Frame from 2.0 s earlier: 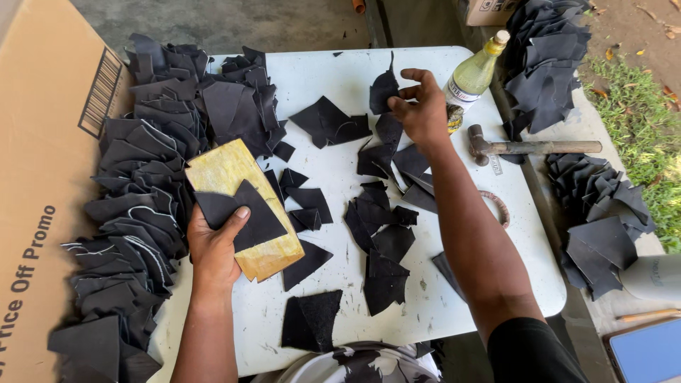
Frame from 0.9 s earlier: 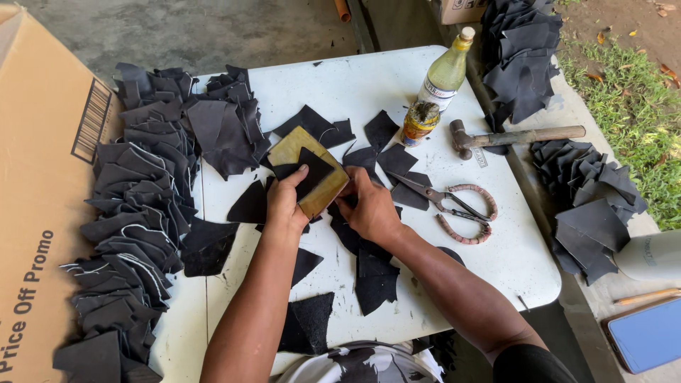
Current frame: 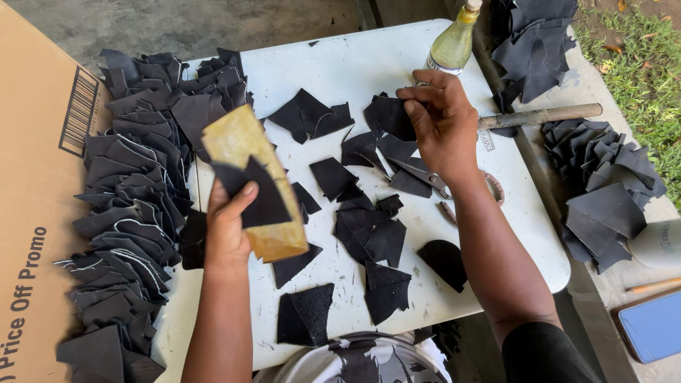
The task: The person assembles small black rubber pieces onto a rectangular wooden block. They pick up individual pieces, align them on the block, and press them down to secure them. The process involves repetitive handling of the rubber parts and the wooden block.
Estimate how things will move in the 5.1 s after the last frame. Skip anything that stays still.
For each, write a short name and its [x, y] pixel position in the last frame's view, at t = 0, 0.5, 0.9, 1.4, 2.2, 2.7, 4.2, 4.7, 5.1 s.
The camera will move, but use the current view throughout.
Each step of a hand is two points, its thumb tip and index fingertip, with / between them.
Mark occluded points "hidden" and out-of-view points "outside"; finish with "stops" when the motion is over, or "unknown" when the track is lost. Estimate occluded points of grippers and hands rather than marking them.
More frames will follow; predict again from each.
yellowish rectangular wooden block: [255, 183] [248, 195] [261, 199] [262, 198] [285, 205] [291, 207] [280, 199] [265, 196] [274, 200]
notched black rubber panel: [253, 195] [247, 203] [259, 205] [260, 205] [284, 211] [289, 212] [281, 206] [265, 203] [273, 207]
small triangular black rubber piece: hidden [373, 152] [383, 145] [381, 140] [331, 194] [320, 192] [308, 189] [353, 159] [348, 165]
small squarish black rubber scrap: [399, 118] [377, 138] stops
left hand: [255, 189]/[240, 158] [249, 198]/[232, 176] [259, 199]/[245, 177] [261, 199]/[247, 178] [286, 203]/[275, 182] [290, 205]/[281, 187] [281, 200]/[267, 181] [266, 196]/[252, 181] [266, 194]/[261, 175]
right hand: [409, 104]/[420, 76] [380, 160]/[373, 135] [381, 147]/[382, 138] [386, 139]/[387, 131] [332, 189]/[334, 174] [324, 196]/[331, 178] [316, 215]/[309, 187] [349, 182]/[344, 152] [348, 170]/[348, 156]

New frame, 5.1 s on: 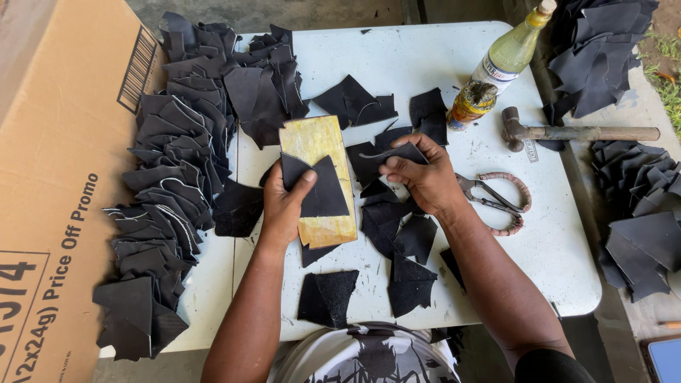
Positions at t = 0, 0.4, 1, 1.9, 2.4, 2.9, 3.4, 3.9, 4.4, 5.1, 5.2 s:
yellowish rectangular wooden block: [318, 181] [324, 177] [324, 178] [324, 178] [326, 178] [336, 185] [338, 186] [336, 185] [327, 179] [322, 179] [311, 175]
notched black rubber panel: [316, 187] [320, 183] [321, 183] [323, 183] [324, 184] [334, 190] [335, 192] [333, 192] [325, 186] [321, 183] [310, 179]
small triangular black rubber piece: [395, 155] [399, 168] [385, 160] [362, 177] [355, 185] [367, 192] [366, 195] [366, 196] [358, 184] [377, 192] [418, 167]
left hand: [312, 174]/[308, 155] [277, 166]/[302, 154] [269, 165]/[306, 151] [313, 176]/[313, 155] [315, 176]/[314, 157] [327, 181]/[328, 163] [328, 182]/[330, 166] [325, 182]/[326, 163] [315, 176]/[314, 154] [329, 189]/[316, 160] [319, 185]/[307, 158]
right hand: [394, 160]/[396, 147] [398, 160]/[388, 156] [392, 164]/[393, 151] [373, 181]/[371, 175] [368, 189]/[366, 177] [366, 184]/[368, 179] [364, 186]/[366, 178] [381, 165]/[374, 156] [362, 202]/[361, 166] [381, 192]/[386, 187] [418, 171]/[423, 165]

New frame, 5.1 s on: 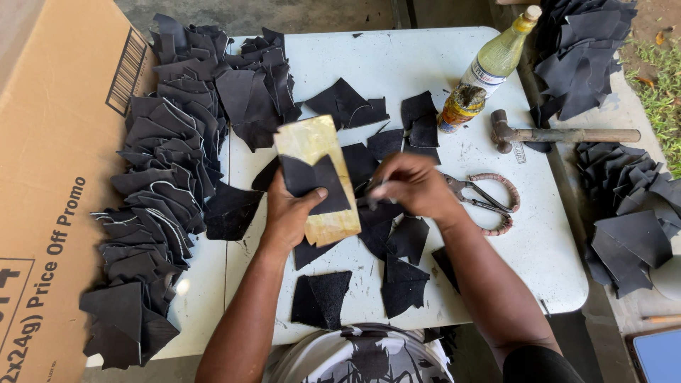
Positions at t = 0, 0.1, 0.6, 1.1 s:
yellowish rectangular wooden block: [317, 180] [306, 175] [258, 164] [285, 180]
notched black rubber panel: [316, 184] [305, 180] [256, 172] [285, 184]
small triangular black rubber piece: [372, 193] [413, 167] [499, 159] [504, 168]
left hand: [324, 190]/[311, 161] [314, 186]/[302, 159] [269, 179]/[251, 146] [292, 192]/[279, 161]
right hand: [376, 192]/[381, 187] [412, 171]/[417, 165] [503, 162]/[511, 147] [382, 221]/[394, 209]

